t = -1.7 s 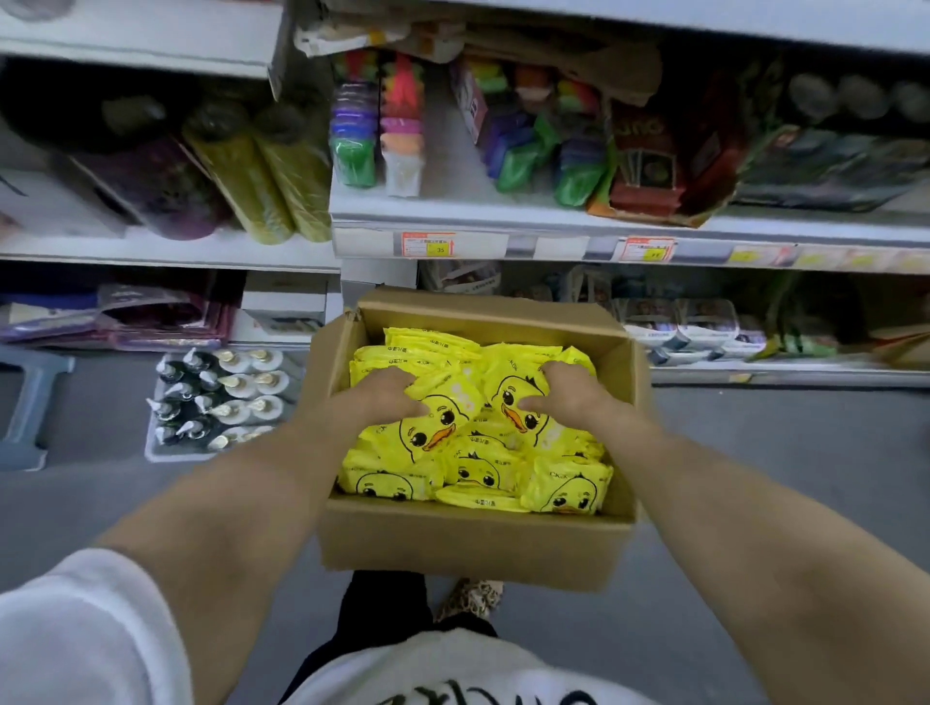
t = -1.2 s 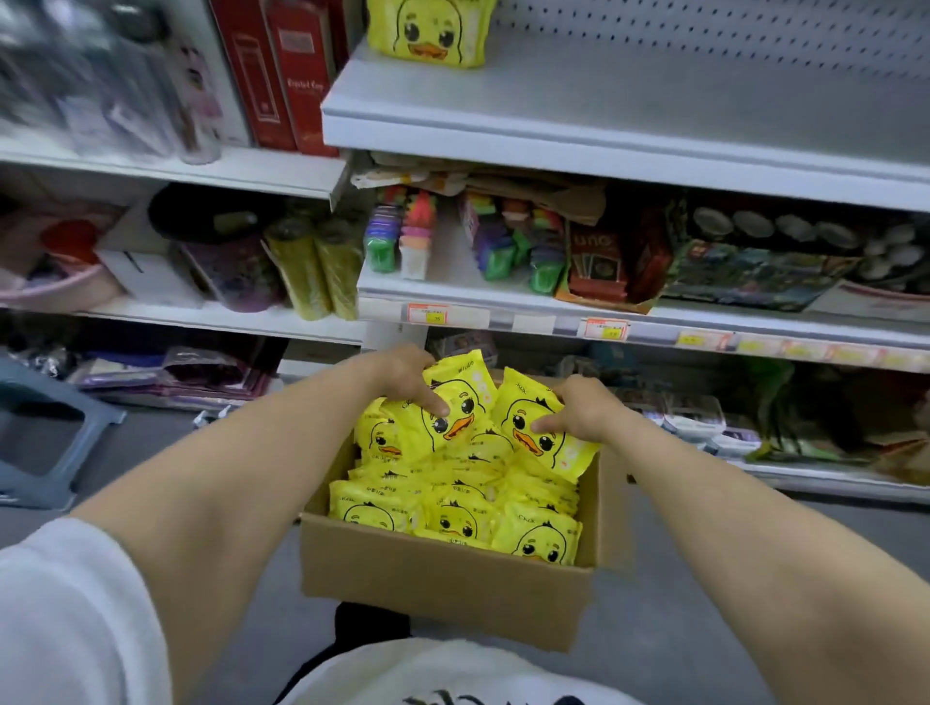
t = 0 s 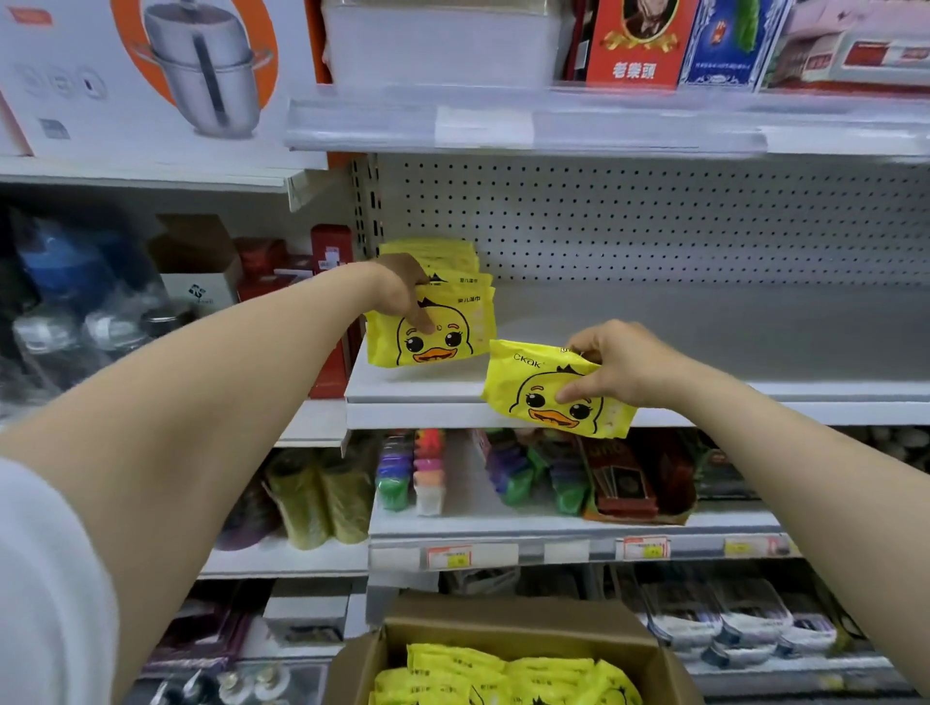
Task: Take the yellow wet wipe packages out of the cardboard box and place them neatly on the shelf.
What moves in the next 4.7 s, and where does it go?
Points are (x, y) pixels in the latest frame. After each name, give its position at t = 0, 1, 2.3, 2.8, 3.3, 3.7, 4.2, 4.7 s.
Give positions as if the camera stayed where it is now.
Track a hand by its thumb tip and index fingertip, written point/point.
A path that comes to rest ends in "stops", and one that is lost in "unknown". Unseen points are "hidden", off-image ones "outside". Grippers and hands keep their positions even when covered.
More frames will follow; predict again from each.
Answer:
yellow duck wet wipe pack: (432, 323) (438, 310) (433, 294) (433, 294) (433, 294) (433, 294) (435, 283) (453, 286)
yellow duck wet wipe pack: (558, 390) (485, 358) (553, 553) (503, 489) (435, 311) (425, 312) (426, 323) (426, 323)
left hand: (437, 328)/(422, 288) (430, 309)/(431, 268) (505, 480)/(498, 477) (463, 453)/(457, 454) (415, 290)/(412, 293) (405, 280)/(398, 275) (396, 274)/(392, 265) (410, 260)/(408, 249)
right hand: (556, 400)/(571, 385) (487, 372)/(494, 350) (573, 485)/(579, 482) (522, 429)/(532, 432) (457, 286)/(464, 284) (477, 279)/(478, 274) (469, 276)/(467, 265) (491, 263)/(492, 244)

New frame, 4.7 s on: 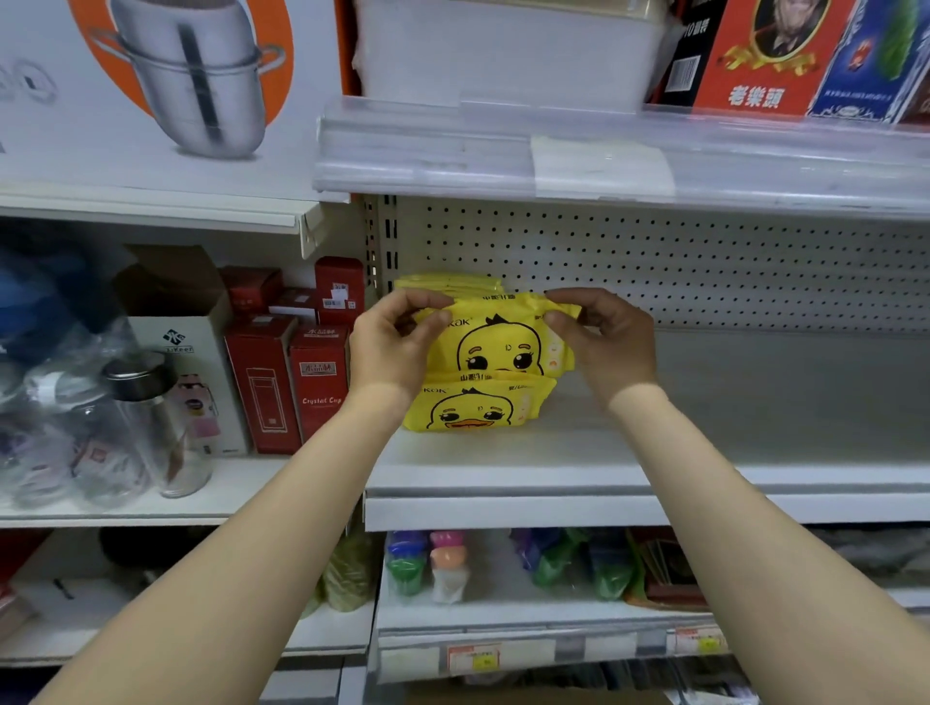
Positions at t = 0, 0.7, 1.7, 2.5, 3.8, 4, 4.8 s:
yellow duck wet wipe pack: (494, 342) (505, 392) (469, 363) (475, 369) hidden hidden hidden
yellow duck wet wipe pack: (472, 406) (472, 406) (472, 406) (474, 450) (485, 376) (477, 380) (477, 380)
left hand: (449, 314)/(450, 304) (476, 375)/(479, 363) (437, 330)/(435, 322) (460, 475)/(458, 421) (514, 424)/(484, 362) (550, 528)/(525, 449) outside
right hand: (547, 319)/(553, 298) (548, 376)/(556, 365) (516, 335)/(523, 317) (509, 493)/(500, 434) (581, 415)/(594, 363) (636, 522)/(638, 453) outside

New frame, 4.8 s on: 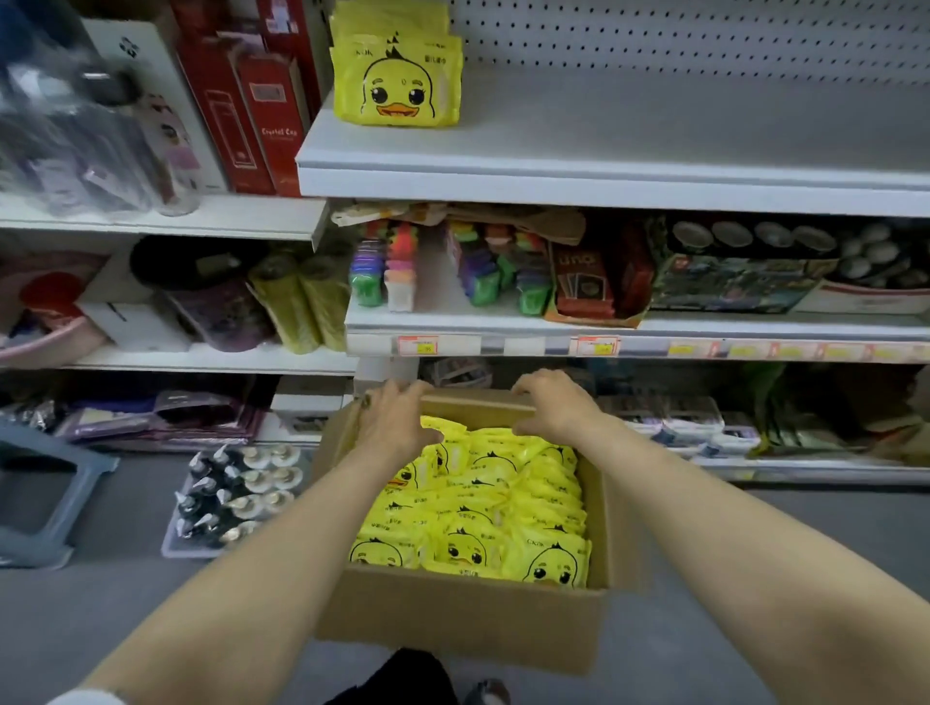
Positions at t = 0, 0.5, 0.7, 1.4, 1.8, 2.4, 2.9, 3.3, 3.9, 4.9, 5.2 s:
yellow duck wet wipe pack: (381, 552) (384, 529) (388, 536) (414, 523) (495, 515) (510, 434) (532, 192) (553, 62) (523, 53) (491, 44) (456, 34)
yellow duck wet wipe pack: (549, 560) (532, 542) (533, 544) (527, 512) (600, 504) (635, 427) (692, 131) (705, 4) (641, 38) (585, 42) (529, 34)
left hand: (441, 439)/(427, 392) (395, 538)/(387, 516) (391, 546)/(386, 529) (423, 505)/(413, 486) (486, 480)/(455, 469) (522, 434)/(497, 412) (533, 209)/(517, 181) (559, 79)/(536, 56) (521, 63)/(521, 33) (488, 37)/outside (479, 10)/outside
right hand: (512, 433)/(515, 399) (525, 546)/(534, 519) (534, 550)/(541, 527) (528, 512)/(539, 496) (585, 478)/(573, 476) (596, 433)/(584, 402) (636, 182)/(642, 144) (672, 55)/(686, 25) (629, 76)/(634, 45) (574, 76)/(573, 34) (522, 65)/(514, 21)

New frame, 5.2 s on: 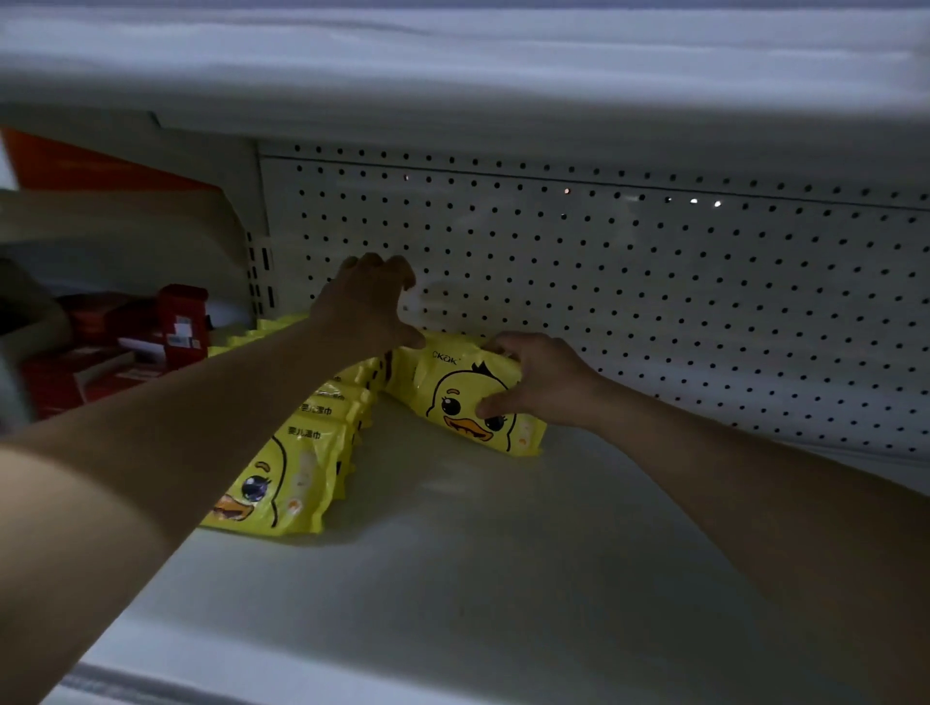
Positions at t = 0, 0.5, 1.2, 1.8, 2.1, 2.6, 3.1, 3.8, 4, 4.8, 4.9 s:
yellow duck wet wipe pack: (472, 395) (435, 386) (425, 400) stops
left hand: (421, 347)/(407, 283) (380, 377)/(360, 301) outside outside outside unknown
right hand: (474, 418)/(472, 360) (446, 406)/(455, 335) outside outside outside outside outside outside outside outside outside/(646, 660)

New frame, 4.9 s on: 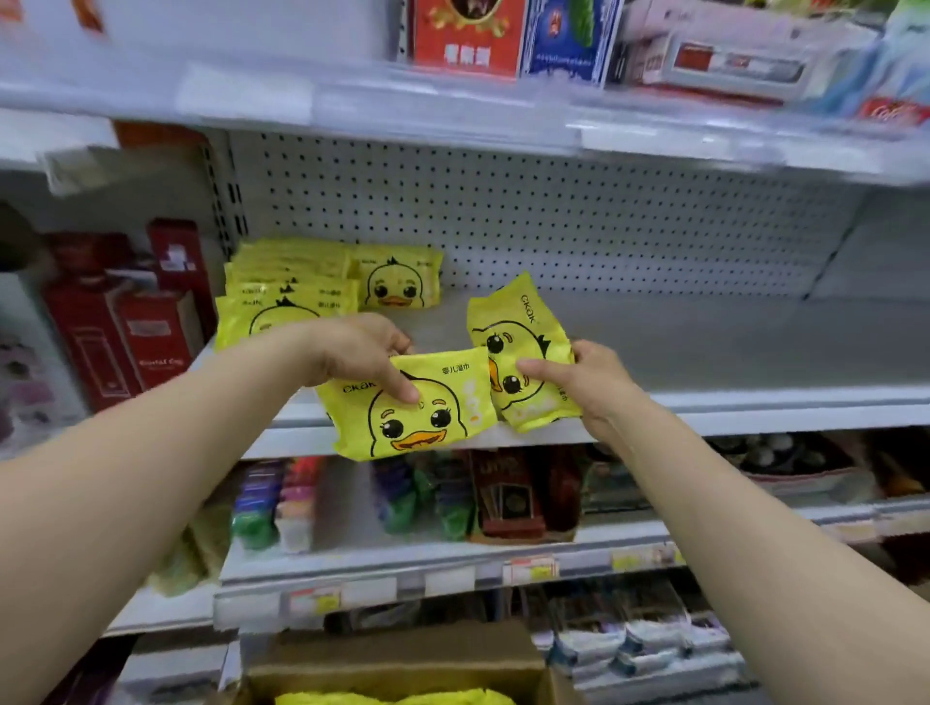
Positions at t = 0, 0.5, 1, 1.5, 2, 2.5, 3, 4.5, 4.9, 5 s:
yellow duck wet wipe pack: (411, 406) (422, 293) (415, 298) (398, 292) (391, 259) hidden hidden hidden hidden hidden
yellow duck wet wipe pack: (523, 356) (541, 301) (520, 296) (494, 302) (413, 304) stops
left hand: (417, 402)/(415, 384) (428, 288)/(422, 267) (422, 294)/(419, 278) (401, 286)/(402, 259) (379, 263)/(373, 232) (379, 290)/(370, 253) (351, 427)/(341, 371) outside outside outside
right hand: (515, 373)/(527, 355) (540, 300)/(550, 294) (520, 295)/(526, 285) (491, 302)/(495, 290) (410, 300)/(413, 288) (413, 306)/(433, 259) (388, 447)/(405, 387) outside outside outside

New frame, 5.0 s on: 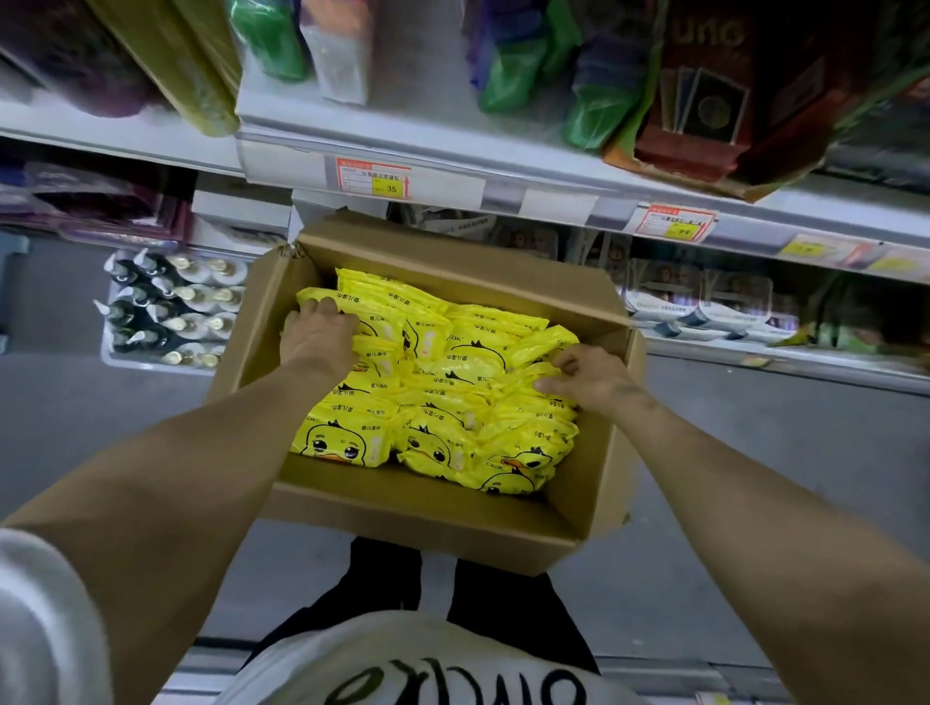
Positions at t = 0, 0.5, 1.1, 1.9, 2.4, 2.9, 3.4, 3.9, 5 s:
yellow duck wet wipe pack: (356, 340) (418, 389) (399, 421) (343, 406) (186, 253) hidden hidden hidden hidden
yellow duck wet wipe pack: (542, 347) (538, 345) (504, 345) (505, 345) (741, 152) outside outside hidden hidden
left hand: (357, 352)/(351, 327) (427, 364)/(419, 341) (422, 412)/(400, 371) (381, 403)/(351, 315) (350, 205)/(325, 77) unknown
right hand: (535, 386)/(552, 369) (550, 352)/(568, 330) (505, 365)/(523, 328) (500, 333)/(487, 319) (719, 202)/(780, 116) unknown

